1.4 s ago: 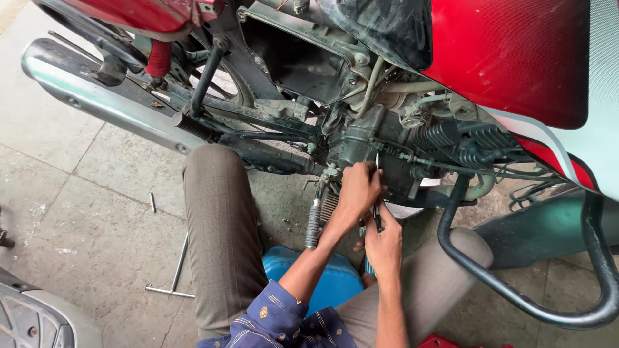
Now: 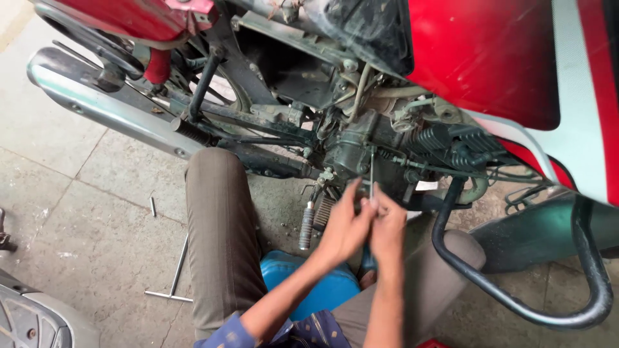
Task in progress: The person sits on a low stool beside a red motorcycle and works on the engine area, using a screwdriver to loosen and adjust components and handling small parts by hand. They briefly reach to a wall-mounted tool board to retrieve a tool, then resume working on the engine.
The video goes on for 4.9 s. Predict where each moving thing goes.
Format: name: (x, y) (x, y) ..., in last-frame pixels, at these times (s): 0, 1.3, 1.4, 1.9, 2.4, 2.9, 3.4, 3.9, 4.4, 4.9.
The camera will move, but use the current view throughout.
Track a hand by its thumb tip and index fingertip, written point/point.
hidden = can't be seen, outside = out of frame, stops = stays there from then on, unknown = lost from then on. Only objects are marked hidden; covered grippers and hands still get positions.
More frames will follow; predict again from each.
teal-handled screwdriver: (371, 201) (367, 199) (365, 195) (367, 202) (359, 207) (347, 202) (343, 197) (339, 198) (354, 210) (378, 217)
left hand: (373, 199)/(358, 179) (381, 222)/(372, 197) (375, 215)/(370, 192) (384, 224)/(373, 193) (368, 235)/(362, 196) (348, 232)/(349, 192) (339, 228)/(346, 188) (336, 229)/(343, 187) (361, 242)/(363, 201) (400, 239)/(392, 214)
right hand: (365, 199)/(372, 181) (385, 153)/(387, 148) (387, 154)/(387, 145) (382, 151)/(389, 146) (389, 156)/(384, 143) (392, 159)/(396, 156) (389, 160)/(386, 151) (387, 160)/(387, 155) stops

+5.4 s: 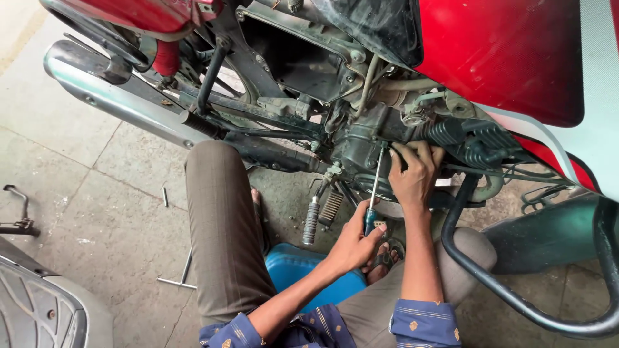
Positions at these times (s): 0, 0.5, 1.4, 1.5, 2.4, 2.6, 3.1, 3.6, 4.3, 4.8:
teal-handled screwdriver: (371, 206) (397, 208) (347, 197) (346, 197) (364, 202) (384, 218) hidden hidden hidden (339, 253)
left hand: (384, 229)/(378, 201) (421, 225)/(409, 205) (345, 228)/(360, 199) (346, 228)/(361, 199) (375, 228)/(376, 202) (395, 242)/(393, 222) (314, 271)/(323, 259) (332, 256)/(332, 257) (367, 250)/(363, 244) (379, 151)/(385, 139)
right hand: (393, 151)/(394, 144) (392, 152)/(393, 150) (391, 156)/(393, 146) (392, 155)/(394, 145) (400, 149)/(401, 146) (397, 152)/(400, 149) (394, 149)/(397, 150) (400, 148)/(405, 151) (395, 148)/(397, 147) (390, 147)/(392, 147)

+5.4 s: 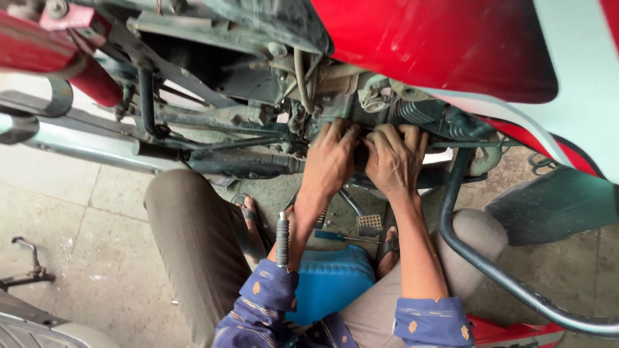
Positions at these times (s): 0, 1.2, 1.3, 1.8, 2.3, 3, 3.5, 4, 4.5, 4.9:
left hand: (349, 147)/(355, 125) (364, 160)/(372, 143) (362, 159)/(369, 138) (349, 160)/(355, 137) (347, 151)/(345, 131) (350, 143)/(342, 135) (349, 145)/(342, 144) (350, 148)/(346, 140) (348, 147)/(345, 138) (348, 150)/(347, 134)
right hand: (367, 141)/(371, 140) (400, 165)/(388, 150) (406, 175)/(396, 175) (378, 164)/(372, 144) (359, 149)/(360, 136) (360, 142)/(364, 140) (359, 141)/(359, 137) (360, 142)/(364, 142) (360, 146)/(367, 148) (359, 146)/(369, 148)

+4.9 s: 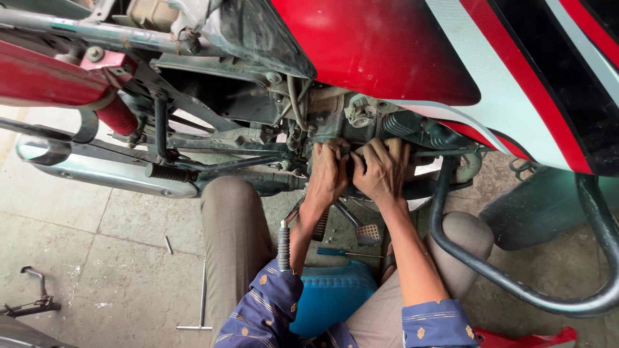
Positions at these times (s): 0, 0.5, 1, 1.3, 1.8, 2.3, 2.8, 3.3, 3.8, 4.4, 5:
left hand: (344, 157)/(343, 143) (342, 158)/(338, 148) (348, 156)/(339, 149) (342, 155)/(327, 165) (346, 155)/(330, 165) (336, 172)/(315, 163) (328, 171)/(312, 155) (332, 161)/(311, 140) (335, 152)/(320, 136) (327, 151)/(319, 136) (322, 150)/(315, 137)
right hand: (354, 154)/(364, 157) (351, 155)/(363, 162) (353, 155)/(362, 158) (352, 155)/(357, 157) (356, 153)/(355, 149) (347, 151)/(327, 142) (340, 154)/(327, 148) (350, 150)/(342, 141) (343, 154)/(344, 143) (336, 149)/(340, 143) (332, 144)/(345, 148)

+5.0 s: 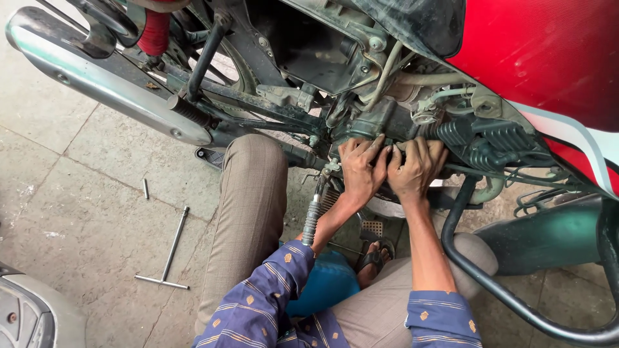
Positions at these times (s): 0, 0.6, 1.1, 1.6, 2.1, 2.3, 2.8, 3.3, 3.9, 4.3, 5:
right hand: (393, 145)/(404, 153) (393, 153)/(392, 145) (392, 148)/(397, 150) (392, 142)/(397, 147) (394, 146)/(396, 148) (393, 146)/(396, 150) (393, 146)/(398, 149) (399, 144)/(405, 148) (402, 147)/(406, 150) (401, 151)/(402, 150) (406, 158)/(403, 148)

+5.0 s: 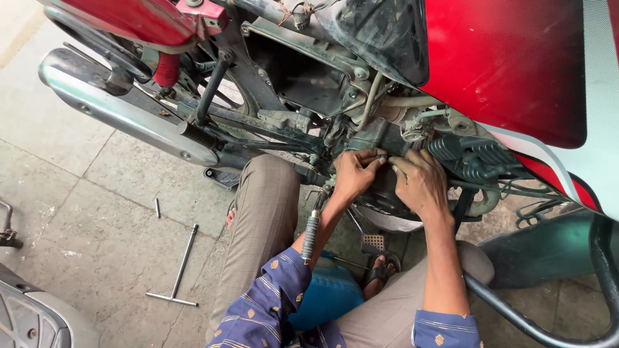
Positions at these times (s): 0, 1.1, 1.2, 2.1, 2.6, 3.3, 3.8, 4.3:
right hand: (397, 168)/(394, 158) (394, 167)/(396, 165) (395, 167)/(397, 166) (386, 159)/(388, 164) (389, 162)/(383, 157) (398, 172)/(403, 171) (397, 173)/(402, 174) (398, 168)/(403, 170)

